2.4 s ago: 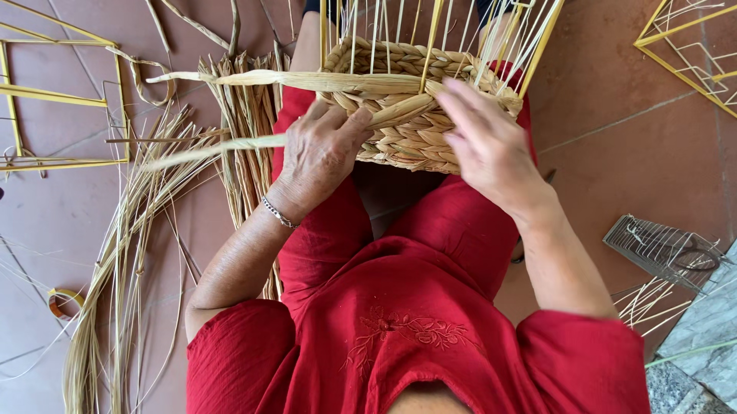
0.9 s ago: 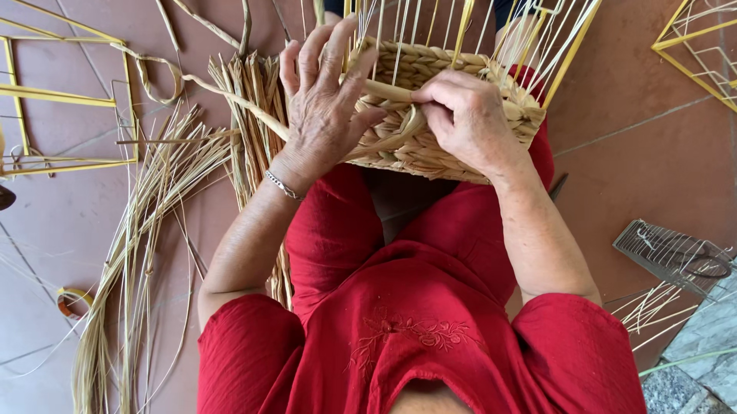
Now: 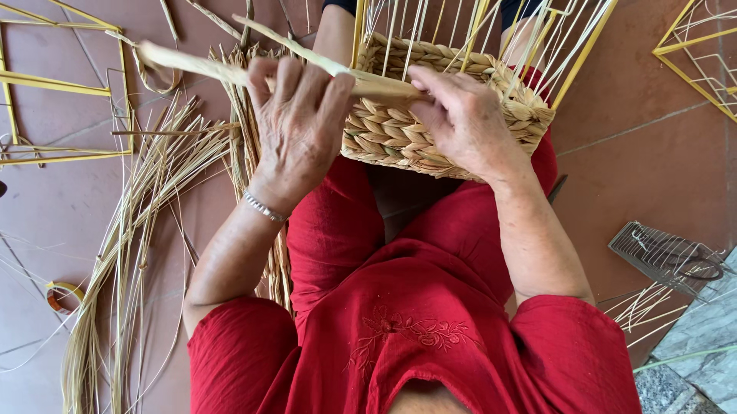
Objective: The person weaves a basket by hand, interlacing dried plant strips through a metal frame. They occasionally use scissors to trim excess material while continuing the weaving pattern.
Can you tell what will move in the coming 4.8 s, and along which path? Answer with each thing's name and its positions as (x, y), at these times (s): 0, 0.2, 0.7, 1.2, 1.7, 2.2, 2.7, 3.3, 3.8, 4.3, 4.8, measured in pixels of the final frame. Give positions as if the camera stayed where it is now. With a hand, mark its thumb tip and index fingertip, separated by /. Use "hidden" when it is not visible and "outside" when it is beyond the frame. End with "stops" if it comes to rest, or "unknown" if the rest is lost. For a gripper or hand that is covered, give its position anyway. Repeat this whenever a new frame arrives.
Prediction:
tan dried plant strip: (368, 87) (324, 26) (385, 29) (278, 47) (335, 70) (345, 78) (359, 112) (359, 102) (391, 105) (386, 97) (311, 87)
greenish dried plant strip: (322, 63) (318, 54) (296, 44) (328, 186) stops
left hand: (345, 91)/(347, 73) (382, 92)/(386, 80) (383, 53)/(394, 49) (383, 103)/(388, 51) (338, 70)/(335, 64) (361, 91)/(351, 90) (360, 114)/(363, 125) (362, 99)/(359, 99) (399, 116)/(394, 86) (394, 91)/(393, 82) (342, 89)/(332, 86)
right hand: (416, 111)/(412, 87) (411, 96)/(415, 86) (422, 94)/(426, 75) (419, 92)/(408, 90) (408, 100)/(411, 88) (401, 108)/(405, 94) (405, 97)/(403, 90) (396, 98)/(401, 92) (408, 97)/(403, 92) (404, 98)/(403, 95) (423, 71)/(422, 80)

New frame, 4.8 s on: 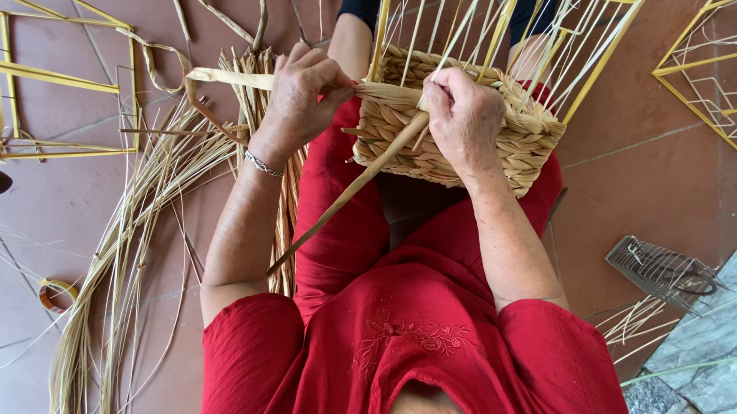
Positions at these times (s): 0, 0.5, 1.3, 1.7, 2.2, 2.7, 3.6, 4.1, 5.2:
partly woven basket on yellow metal frame: (461, 113) (464, 111) (465, 111) (464, 113) (468, 114) (484, 113) (475, 114) (466, 107) (453, 103)
tan dried plant strip: (322, 86) (304, 69) (289, 79) (268, 147) (317, 139) (333, 88) (368, 29) (320, 23) (358, 120)
greenish dried plant strip: (351, 190) (366, 133) (408, 39) (345, 49) (290, 89) (315, 44) (332, 129) (307, 118) (307, 118)
left hand: (353, 90)/(343, 87) (349, 137)/(353, 131) (414, 58)/(407, 55) (402, 112)/(398, 91) (364, 84)/(352, 80) (312, 78)/(306, 75) (379, 46)/(374, 27) (316, 25)/(321, 44) unknown
right hand: (433, 77)/(431, 86) (416, 90)/(403, 76) (426, 91)/(428, 80) (406, 86)/(408, 85) (415, 73)/(428, 65) (385, 105)/(392, 85) (388, 82)/(397, 66) (463, 85)/(456, 83) (414, 72)/(404, 70)

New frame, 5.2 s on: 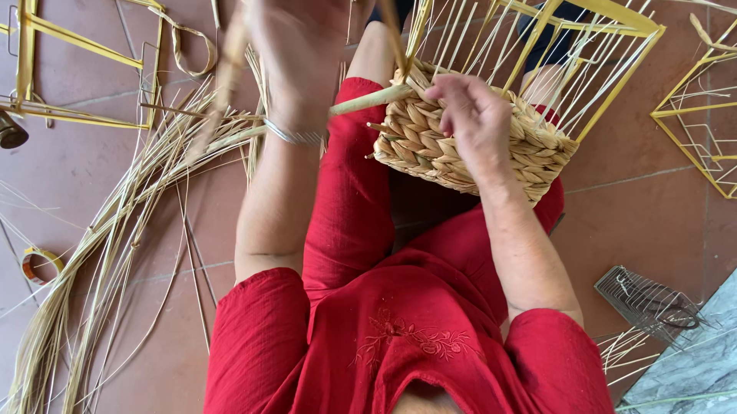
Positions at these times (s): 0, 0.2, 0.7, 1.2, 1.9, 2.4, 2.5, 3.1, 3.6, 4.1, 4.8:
tan dried plant strip: (396, 125) (405, 147) (491, 126) (468, 154) (447, 174) (447, 174) (447, 174) (447, 174) (455, 178) (520, 79) (507, 225)
greenish dried plant strip: (340, 109) (340, 109) (336, 77) (358, 47) (425, 44) (439, 48) (439, 51) (472, 88) (547, 140) (513, 146) (461, 117)
right hand: (445, 87)/(434, 84) (457, 75)/(432, 95) (499, 136)/(496, 139) (475, 167)/(471, 173) (434, 67)/(434, 55) (435, 78)/(441, 44) (438, 78)/(437, 61) (482, 120)/(468, 116) (460, 185)/(466, 172) (543, 68)/(545, 76) (467, 93)/(493, 94)

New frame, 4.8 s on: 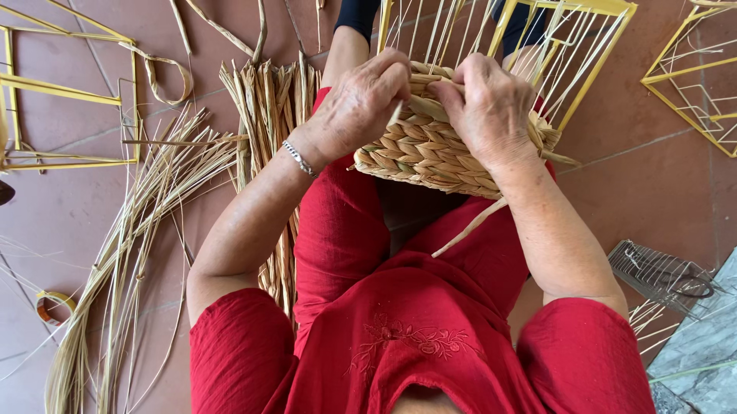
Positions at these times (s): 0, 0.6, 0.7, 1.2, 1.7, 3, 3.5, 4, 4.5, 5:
partly woven basket on yellow metal frame: (458, 117) (461, 121) (456, 119) (458, 121) (458, 119) (458, 121) (456, 122) (450, 121) (446, 128) (444, 125)
tan dried plant strip: (489, 210) (516, 134) (501, 128) (464, 143) (512, 242) (571, 194) (475, 104) (496, 128) (493, 147) (493, 147)
greenish dried plant strip: (428, 108) (480, 144) (480, 144) (470, 90) (480, 107) (511, 170) (511, 170) (514, 167) (481, 39) (544, 89)
left hand: (412, 92)/(403, 88) (404, 65)/(424, 40) (417, 75)/(417, 69) (428, 125)/(435, 99) (422, 101)/(421, 94) (459, 102)/(451, 98) (438, 106)/(442, 98) (462, 91)/(475, 78) (449, 85)/(451, 63) (448, 95)/(452, 99)
right hand: (434, 83)/(460, 81) (526, 136)/(538, 137) (518, 147)/(538, 137) (482, 86)/(494, 95) (449, 102)/(471, 99) (535, 101)/(533, 114) (465, 101)/(493, 98) (478, 158)/(498, 133) (480, 106)/(487, 70) (498, 87)/(490, 89)

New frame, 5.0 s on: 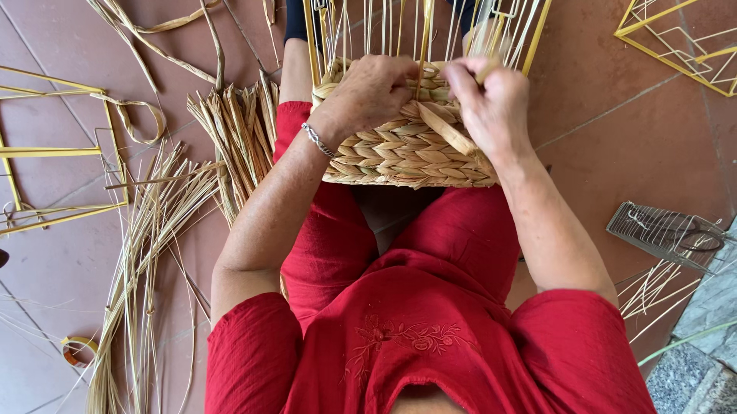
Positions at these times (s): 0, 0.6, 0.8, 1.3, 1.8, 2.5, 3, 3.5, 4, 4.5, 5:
partly woven basket on yellow metal frame: (412, 115) (410, 115) (407, 113) (406, 108) (410, 100) (389, 115) (389, 115) (389, 115) (386, 125) stops
tan dried plant strip: (455, 138) (455, 138) (455, 138) (455, 138) (455, 138) (455, 138) (455, 138) (455, 138) (420, 162) (427, 157) (461, 126)
greenish dried plant strip: (489, 63) (479, 107) (466, 101) (458, 97) (468, 90) (436, 103) (436, 103) (436, 103) (436, 103) (415, 108) hidden
long pale dried plant strip: hidden hidden hidden hidden (230, 178) (359, 171) (436, 185) (462, 257) (528, 146) (517, 138) (591, 141)
left hand: (406, 85)/(411, 89) (319, 101)/(308, 79) (321, 116)/(309, 86) (283, 148)/(278, 132) (235, 175)/(230, 177) (318, 212)/(309, 203) (364, 220)/(363, 210) (428, 267)/(446, 252) (384, 147)/(395, 126) (387, 132)/(397, 115) (397, 115)/(406, 56)
right hand: (449, 69)/(443, 73) (497, 111)/(509, 123) (504, 101)/(510, 108) (506, 96)/(516, 100) (525, 94)/(541, 82) (417, 128)/(405, 121) (609, 144)/(667, 129) (470, 262)/(471, 237) (441, 123)/(447, 118) (426, 112)/(429, 107) (474, 95)/(490, 100)

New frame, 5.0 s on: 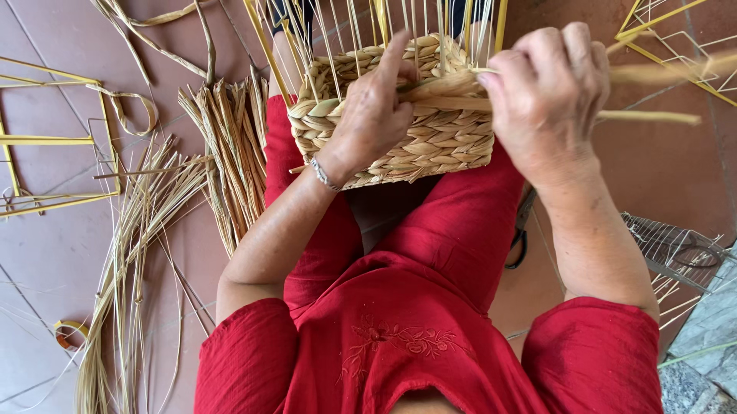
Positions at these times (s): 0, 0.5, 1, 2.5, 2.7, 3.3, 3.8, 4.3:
tan dried plant strip: (466, 103) (497, 155) (476, 168) (467, 106) (467, 105) (499, 128) hidden hidden
long pale dried plant strip: (605, 115) (514, 109) (466, 120) (620, 97) (619, 72) (621, 48) (607, 81) (546, 114)
left hand: (399, 94)/(408, 28) (437, 102)/(422, 77) (415, 107)/(412, 98) (422, 79)/(433, 62) (424, 94)/(447, 55) (436, 81)/(440, 65) (432, 78)/(435, 72) (446, 69)/(443, 66)
right hand: (480, 68)/(497, 73) (479, 53)/(490, 61) (441, 81)/(471, 74) (490, 97)/(500, 92) (485, 59)/(490, 52) (490, 70)/(498, 66) (471, 87)/(506, 92) (470, 126)/(491, 120)

